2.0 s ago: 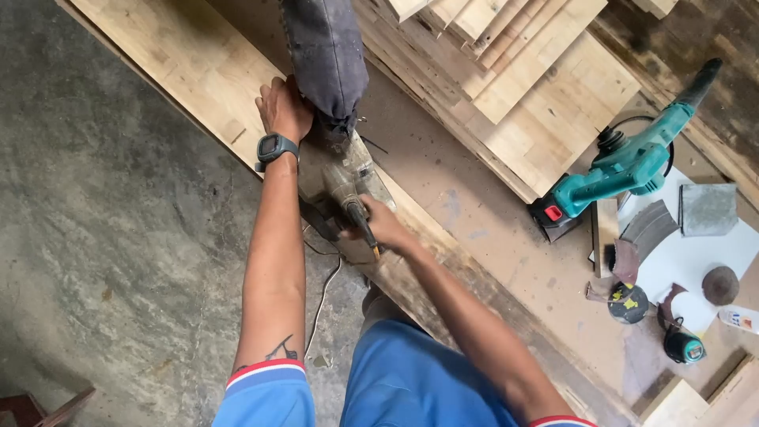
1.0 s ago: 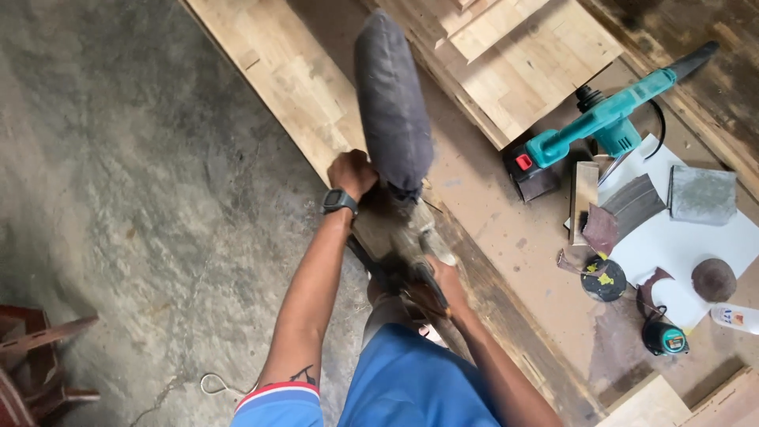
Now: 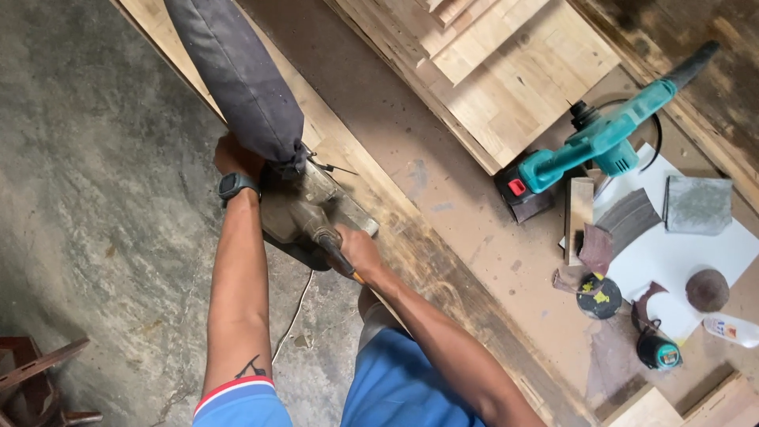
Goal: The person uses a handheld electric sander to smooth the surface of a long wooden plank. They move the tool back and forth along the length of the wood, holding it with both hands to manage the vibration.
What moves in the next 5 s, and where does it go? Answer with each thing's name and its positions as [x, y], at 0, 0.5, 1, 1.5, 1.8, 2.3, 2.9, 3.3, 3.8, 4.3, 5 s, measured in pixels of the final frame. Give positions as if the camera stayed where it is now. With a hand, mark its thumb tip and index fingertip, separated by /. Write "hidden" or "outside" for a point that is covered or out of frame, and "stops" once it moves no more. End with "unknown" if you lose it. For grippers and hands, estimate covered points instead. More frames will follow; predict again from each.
belt sander with grey dust bag: [294, 196] [324, 166] [374, 134] [352, 151] [325, 164] [288, 174] [266, 174] [285, 155] [327, 129] [354, 122] [302, 154]
left hand: [254, 135]/[250, 142] [293, 100]/[281, 107] [345, 74]/[336, 73] [319, 99]/[311, 98] [300, 104]/[286, 110] [246, 108]/[247, 116] [215, 113]/[220, 123] [243, 86]/[241, 95] [292, 72]/[284, 68] [332, 55]/[318, 56] [261, 90]/[262, 96]
right hand: [331, 241]/[330, 239] [349, 211]/[348, 208] [384, 203]/[393, 193] [366, 210]/[370, 205] [347, 213]/[350, 210] [323, 220]/[323, 219] [305, 221]/[307, 220] [317, 200]/[316, 198] [340, 180]/[343, 173] [362, 171]/[367, 174] [331, 205]/[333, 206]

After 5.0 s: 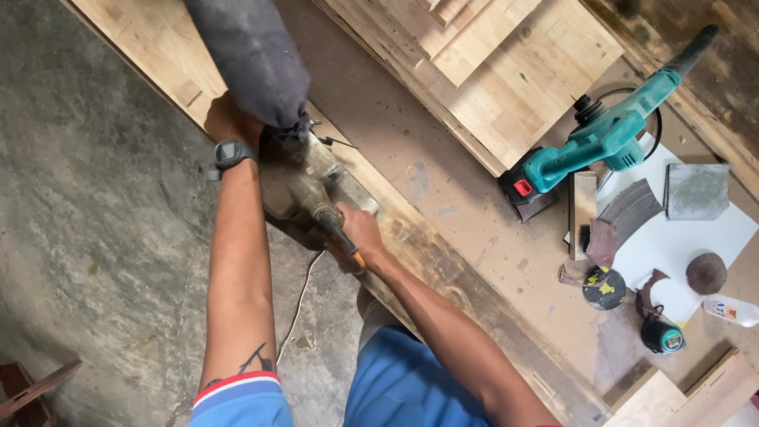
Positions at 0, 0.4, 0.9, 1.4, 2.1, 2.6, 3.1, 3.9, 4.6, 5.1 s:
belt sander with grey dust bag: [296, 170] [264, 176] [239, 181] [266, 163] [344, 135] [372, 168] [345, 202] [253, 67] [445, 265] [433, 263]
left hand: [246, 104]/[247, 109] [207, 107]/[210, 114] [178, 124]/[179, 135] [212, 93]/[213, 100] [301, 71]/[291, 71] [329, 98]/[324, 106] [306, 137]/[293, 127] [327, 386]/[329, 398] [363, 359]/[366, 358] [340, 294]/[340, 288]
right hand: [332, 222]/[333, 222] [305, 226]/[305, 225] [284, 230]/[289, 224] [304, 211]/[307, 208] [358, 201]/[363, 188] [383, 235]/[393, 226] [374, 260]/[378, 248] [293, 135]/[301, 130] [474, 331]/[480, 321] [456, 326]/[461, 313]

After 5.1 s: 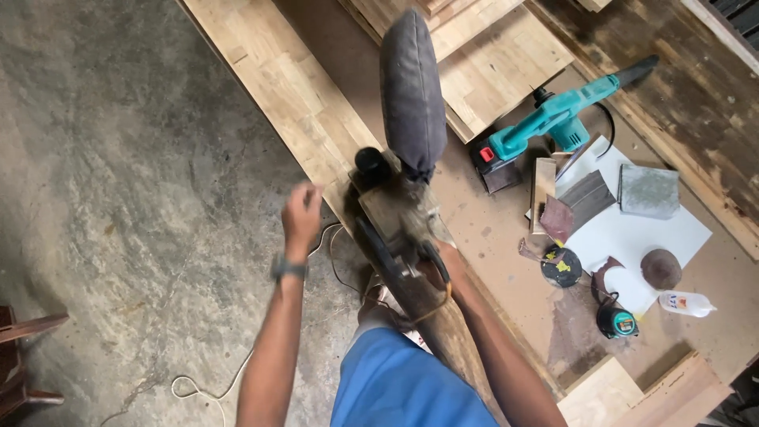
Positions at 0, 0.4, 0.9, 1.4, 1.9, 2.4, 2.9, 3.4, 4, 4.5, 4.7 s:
belt sander with grey dust bag: [403, 204] [368, 148] [359, 164] [326, 194] [322, 188] [353, 170] [395, 154] [402, 154] [351, 173] [321, 183] [313, 187]
left hand: [317, 190]/[318, 193] [345, 111]/[346, 94] [340, 116]/[326, 112] [299, 139]/[292, 145] [294, 126]/[290, 134] [327, 113]/[321, 115] [366, 102]/[363, 108] [374, 104]/[372, 108] [325, 120]/[319, 119] [290, 128]/[285, 133] [280, 131]/[278, 139]
right hand: [417, 264]/[423, 255] [386, 199]/[388, 193] [374, 219]/[378, 204] [351, 237]/[353, 236] [344, 231]/[349, 228] [376, 212]/[374, 214] [402, 212]/[409, 202] [408, 217]/[414, 202] [365, 219]/[366, 218] [346, 225]/[343, 221] [341, 233]/[342, 230]

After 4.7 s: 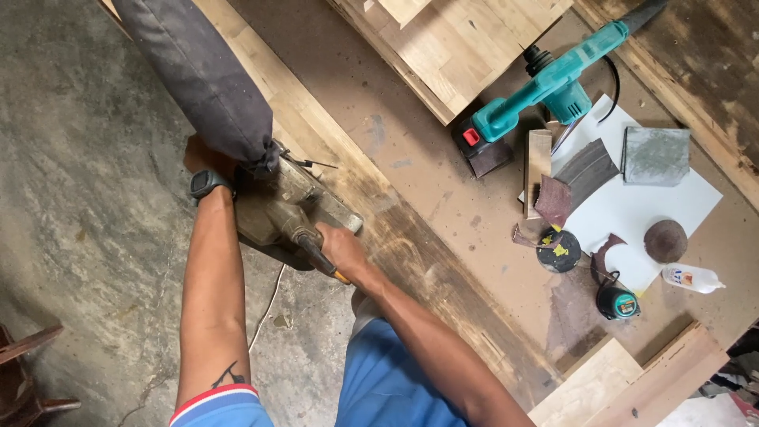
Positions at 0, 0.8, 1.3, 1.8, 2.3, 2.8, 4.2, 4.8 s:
belt sander with grey dust bag: [274, 197] [317, 162] [364, 145] [347, 164] [295, 182] [274, 187] [381, 154] [350, 169]
left hand: [222, 135]/[222, 143] [274, 97]/[271, 99] [326, 80]/[322, 83] [305, 96]/[303, 102] [248, 119]/[244, 120] [216, 127]/[220, 137] [347, 85]/[337, 86] [309, 108]/[306, 108]
right hand: [313, 245]/[315, 240] [340, 214]/[341, 215] [376, 206]/[379, 197] [367, 225]/[372, 212] [324, 228]/[324, 222] [307, 229]/[310, 227] [392, 221]/[394, 207] [364, 229]/[372, 218]

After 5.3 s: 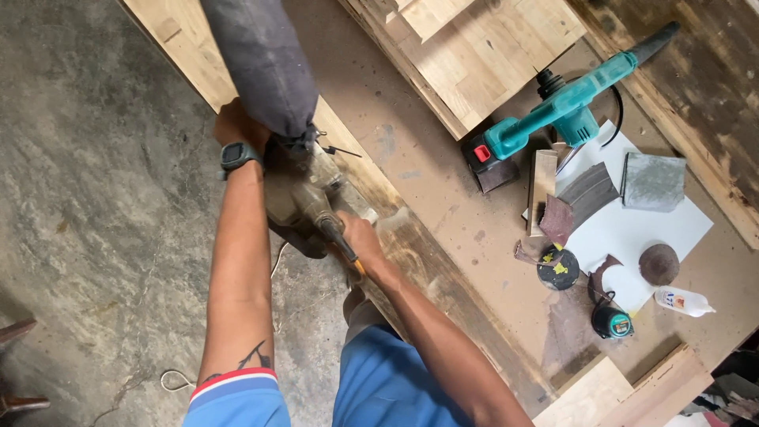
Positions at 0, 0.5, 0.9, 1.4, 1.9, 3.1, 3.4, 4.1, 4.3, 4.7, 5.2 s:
belt sander with grey dust bag: [304, 180] [300, 195] [335, 191] [385, 167] [384, 182] [312, 195] [338, 185] [396, 185] [394, 190] [354, 198] [313, 198]
left hand: [259, 113]/[254, 115] [259, 121]/[257, 132] [288, 122]/[290, 125] [357, 103]/[348, 103] [351, 116]/[346, 116] [271, 120]/[265, 129] [300, 115]/[295, 118] [363, 117]/[362, 118] [359, 125]/[356, 125] [317, 138]/[313, 133] [275, 132]/[268, 137]
right hand: [326, 235]/[330, 227] [331, 242]/[334, 241] [353, 237]/[357, 238] [392, 231]/[398, 222] [393, 246]/[398, 232] [341, 241]/[342, 242] [356, 234]/[360, 235] [401, 249]/[408, 238] [395, 257]/[403, 243] [365, 256]/[373, 248] [340, 247]/[342, 239]

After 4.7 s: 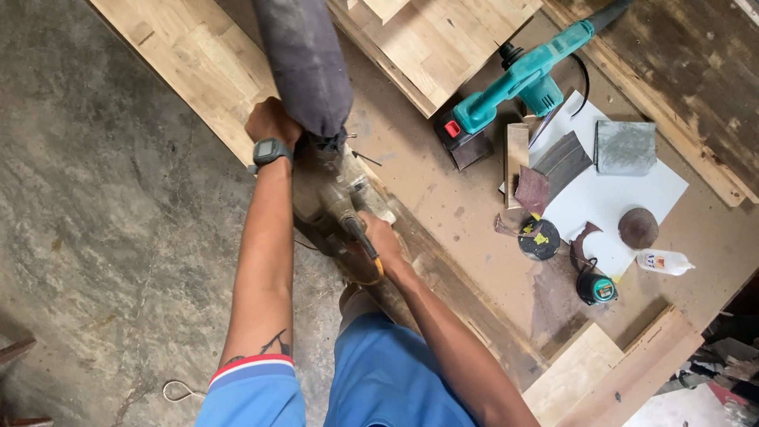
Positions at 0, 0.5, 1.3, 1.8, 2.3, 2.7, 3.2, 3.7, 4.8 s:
belt sander with grey dust bag: [328, 178] [290, 183] [329, 224] [321, 173] [360, 160] [372, 177] [314, 189] [267, 181] [289, 95]
left hand: [288, 122]/[284, 118] [247, 119]/[241, 126] [288, 168]/[285, 169] [282, 105]/[277, 112] [321, 100]/[317, 102] [335, 115]/[332, 110] [273, 131]/[268, 131] [220, 112]/[218, 122] [250, 36]/[241, 38]
right hand: [343, 233]/[351, 226] [321, 231]/[324, 223] [353, 274]/[353, 261] [336, 228]/[349, 223] [379, 226]/[379, 211] [387, 233]/[391, 214] [336, 239]/[340, 235] [299, 228]/[305, 225] [310, 140]/[313, 143]

